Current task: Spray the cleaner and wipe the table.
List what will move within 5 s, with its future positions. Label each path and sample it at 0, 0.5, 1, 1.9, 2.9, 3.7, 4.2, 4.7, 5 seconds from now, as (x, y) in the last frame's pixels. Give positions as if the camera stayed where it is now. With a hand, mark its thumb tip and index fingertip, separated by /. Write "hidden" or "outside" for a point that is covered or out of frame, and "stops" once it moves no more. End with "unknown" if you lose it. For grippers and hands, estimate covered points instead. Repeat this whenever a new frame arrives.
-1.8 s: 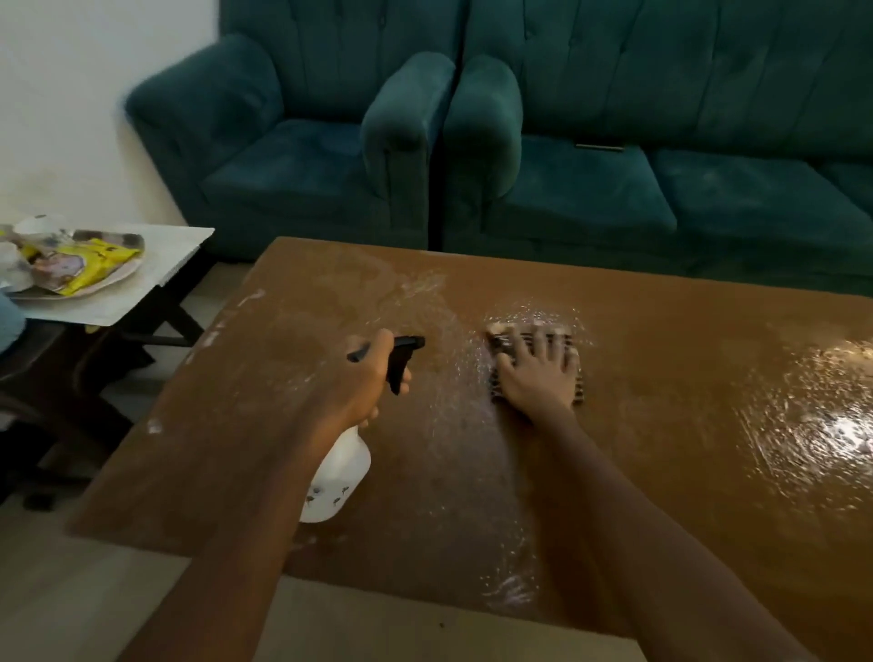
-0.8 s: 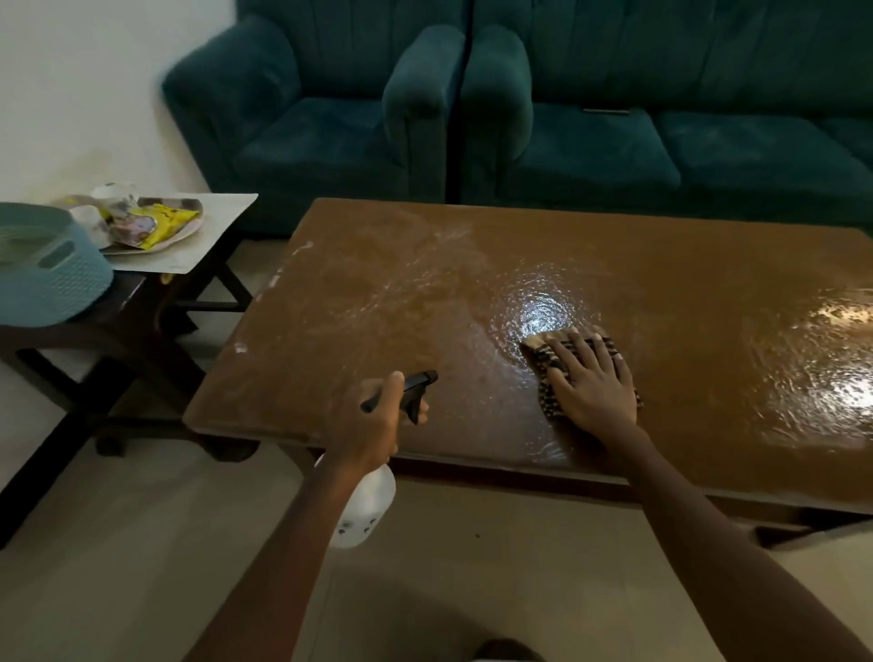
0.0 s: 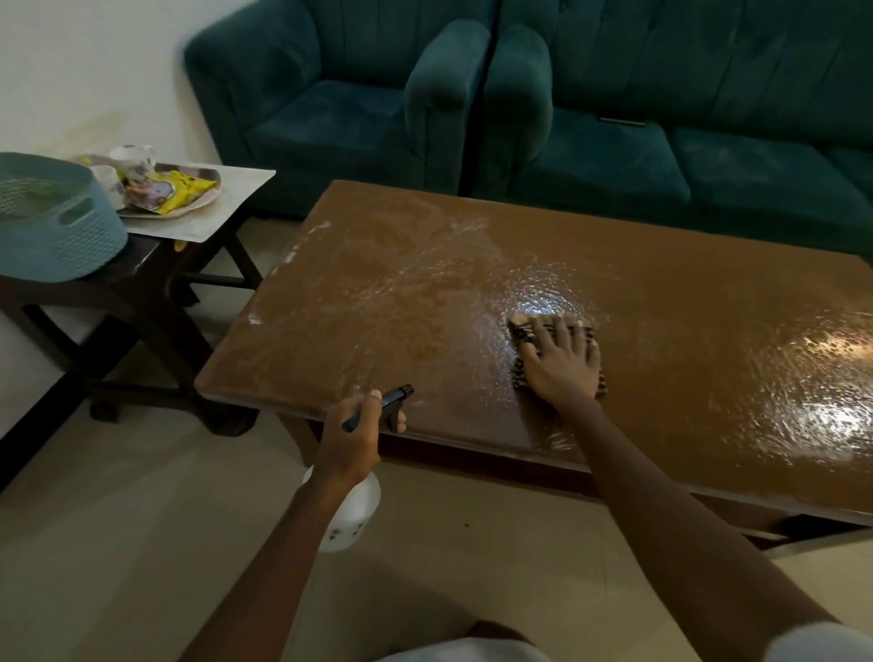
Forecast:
white spray bottle with black trigger: (353, 500) (346, 484) (316, 498) (238, 501) (302, 377) (331, 329) (328, 309) (332, 266) (344, 258)
dark checked cloth: (555, 354) (575, 414) (487, 381) (368, 381) (512, 346) (488, 284) (498, 311) (502, 289) (504, 285)
left hand: (377, 386)/(400, 424) (362, 368)/(391, 405) (338, 384)/(356, 422) (242, 376)/(259, 422) (354, 265)/(369, 312) (363, 226)/(382, 267) (363, 209)/(381, 251) (384, 182)/(389, 221) (386, 175)/(398, 211)
right hand: (526, 343)/(536, 316) (554, 417)/(554, 375) (457, 380)/(459, 344) (332, 388)/(333, 351) (488, 340)/(493, 311) (462, 272)/(473, 251) (475, 305)/(480, 279) (481, 281)/(490, 257) (482, 275)/(492, 255)

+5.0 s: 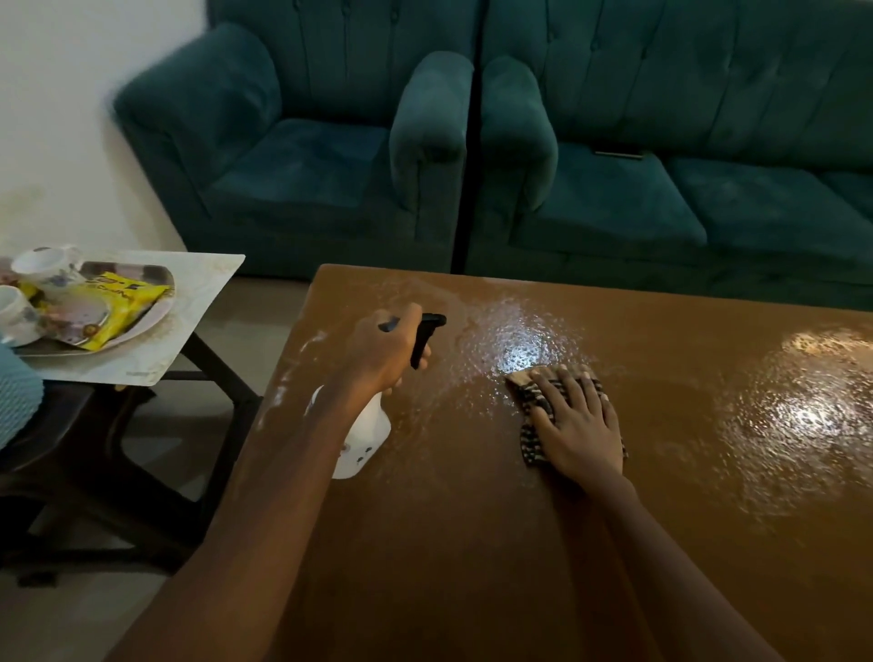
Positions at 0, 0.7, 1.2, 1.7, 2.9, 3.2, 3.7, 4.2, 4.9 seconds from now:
white spray bottle with black trigger: (364, 426) (364, 416) (395, 355) (388, 357) (263, 347) (250, 357) (219, 381) (206, 396) (174, 448)
dark checked cloth: (565, 414) (483, 353) (564, 341) (555, 303) (448, 325) (447, 325) (432, 296) (348, 323) (439, 344)
left hand: (414, 304)/(430, 346) (369, 286)/(401, 322) (445, 249)/(450, 288) (416, 247)/(433, 284) (307, 229)/(325, 271) (307, 254)/(314, 292) (240, 266)/(266, 300) (219, 280)/(253, 312) (244, 334)/(252, 373)
right hand: (536, 404)/(540, 368) (452, 353)/(452, 323) (538, 333)/(542, 306) (529, 284)/(543, 270) (420, 310)/(435, 287) (419, 312)/(433, 288) (405, 280)/(424, 263) (323, 325)/(321, 300) (411, 335)/(420, 308)

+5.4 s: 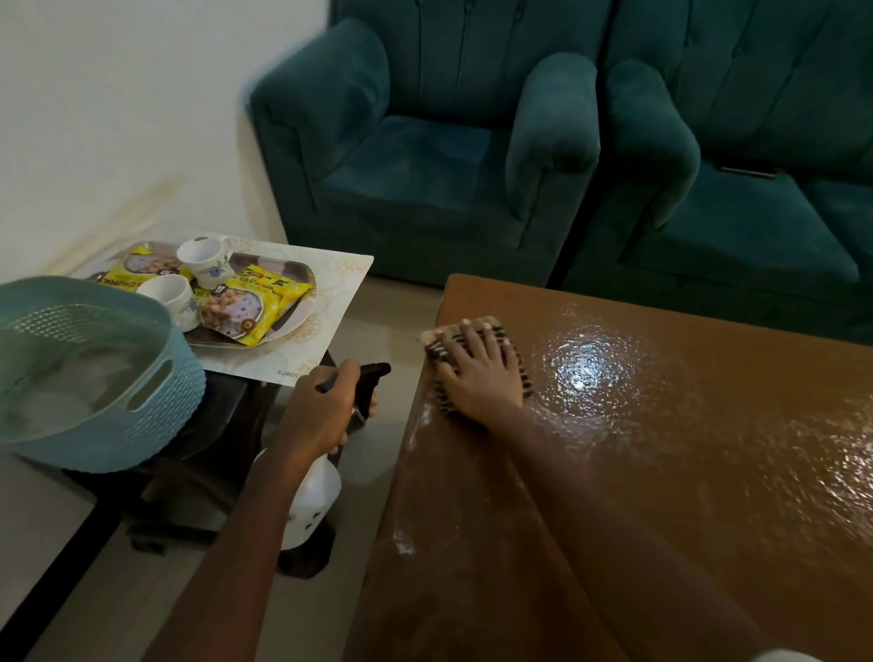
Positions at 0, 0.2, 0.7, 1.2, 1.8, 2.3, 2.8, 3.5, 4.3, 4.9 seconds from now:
white spray bottle with black trigger: (312, 490) (318, 485) (343, 520) outside (262, 636) (245, 649) outside outside outside outside
dark checked cloth: (475, 363) (472, 415) (590, 436) (601, 446) (596, 462) (495, 410) (534, 490) (597, 529) (597, 558) (604, 580)
left hand: (353, 358)/(375, 398) (357, 356)/(382, 394) (392, 380)/(408, 425) (351, 485)/(373, 537) (319, 477)/(341, 517) (294, 480)/(318, 525) (308, 507)/(342, 551) (293, 584)/(309, 644) outside outside
right hand: (440, 360)/(444, 329) (447, 421)/(434, 383) (559, 430)/(561, 390) (566, 440)/(566, 398) (562, 449)/(566, 408) (460, 403)/(469, 367) (510, 493)/(501, 437) (562, 516)/(562, 467) (559, 556)/(555, 498) (565, 569)/(567, 510)

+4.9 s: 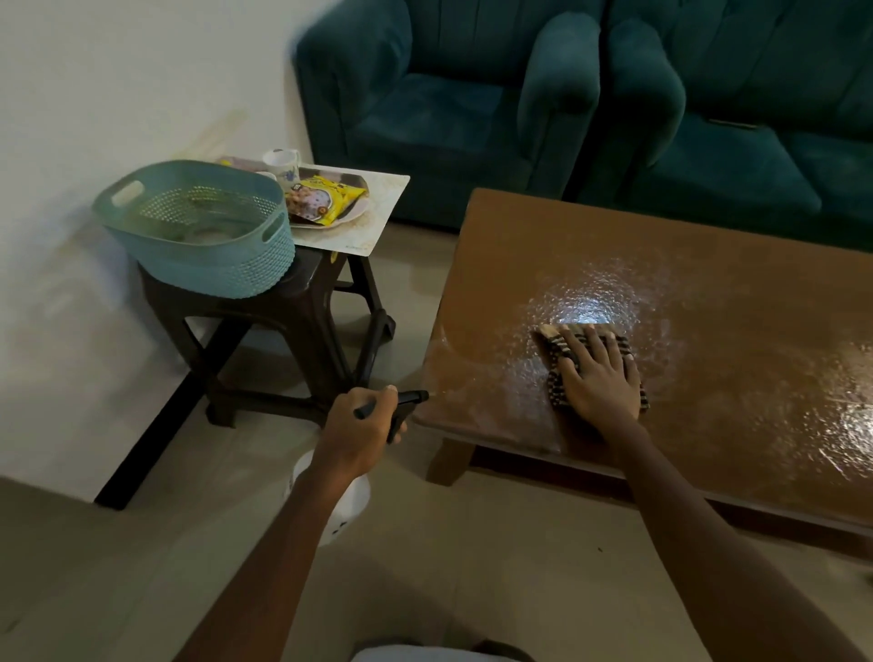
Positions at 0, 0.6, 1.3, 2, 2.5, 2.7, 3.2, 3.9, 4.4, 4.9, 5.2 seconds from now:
white spray bottle with black trigger: (345, 497) (312, 479) (350, 458) (344, 449) (325, 456) (328, 455) (365, 431) (483, 366) (498, 356) stops
dark checked cloth: (592, 366) (457, 351) (590, 396) (562, 422) (470, 370) (446, 400) (557, 391) (589, 380) (584, 372) stops
left hand: (394, 382)/(407, 426) (322, 361)/(354, 390) (366, 339)/(396, 373) (356, 328)/(389, 363) (319, 334)/(338, 383) (324, 335)/(356, 372) (362, 310)/(400, 340) (488, 257)/(506, 282) (527, 287)/(511, 277) (520, 297)/(507, 260) (519, 298)/(506, 263)
right hand: (564, 359)/(567, 326) (421, 353)/(419, 326) (553, 381)/(566, 349) (538, 425)/(536, 383) (428, 371)/(436, 336) (411, 425)/(399, 399) (528, 379)/(530, 347) (551, 361)/(565, 331) (547, 355)/(567, 325) (541, 362)/(557, 328) (542, 362)/(555, 329)

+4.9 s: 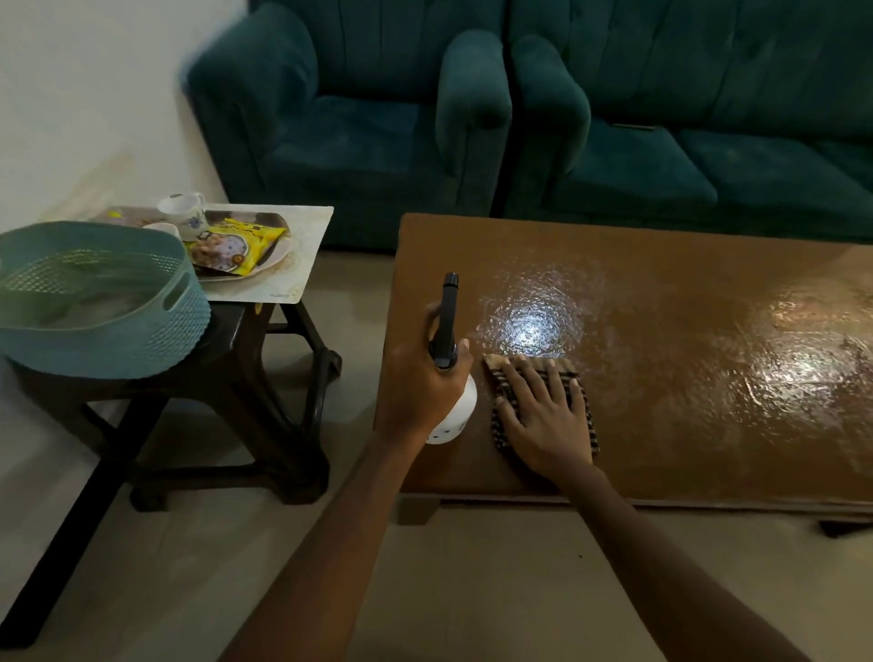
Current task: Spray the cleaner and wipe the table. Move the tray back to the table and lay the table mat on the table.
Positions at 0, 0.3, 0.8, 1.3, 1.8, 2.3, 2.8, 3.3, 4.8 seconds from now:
white spray bottle with black trigger: (452, 401) (453, 403) (449, 396) (433, 406) stops
left hand: (469, 341)/(450, 302) (467, 342)/(448, 306) (469, 339)/(447, 316) (490, 378)/(415, 310) (455, 91)/(370, 108) outside outside outside (135, 222)/(119, 209)
right hand: (499, 397)/(509, 357) (500, 397)/(508, 359) (504, 397)/(512, 357) (528, 378)/(530, 344) (536, 153)/(506, 149) (254, 0)/outside (52, 7)/(90, 4) outside (253, 215)/(277, 218)

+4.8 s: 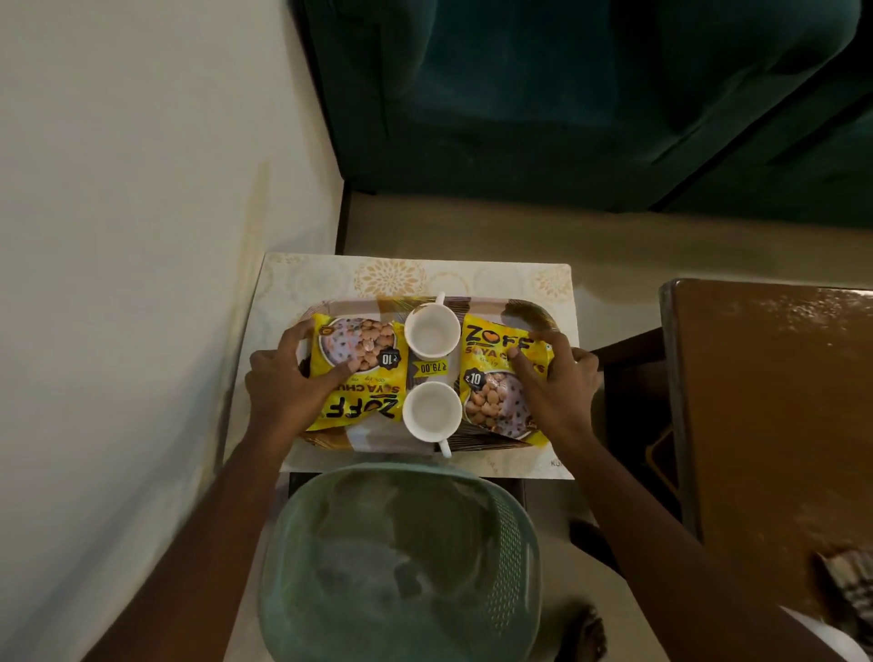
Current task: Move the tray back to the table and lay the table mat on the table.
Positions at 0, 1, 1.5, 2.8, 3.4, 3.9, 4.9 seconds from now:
tray with cups and yellow packets: (431, 374) (780, 417) (790, 419) (811, 456) stops
white patterned table mat: (413, 358) (413, 358) (413, 358) (405, 351) (668, 306) outside outside
left hand: (356, 363)/(313, 323) (698, 402)/(659, 350) (712, 412)/(671, 364) (522, 376)/(496, 342) (747, 414)/(679, 344) outside outside
right hand: (513, 348)/(532, 335) outside (870, 404)/(871, 391) (576, 365)/(585, 354) outside outside outside

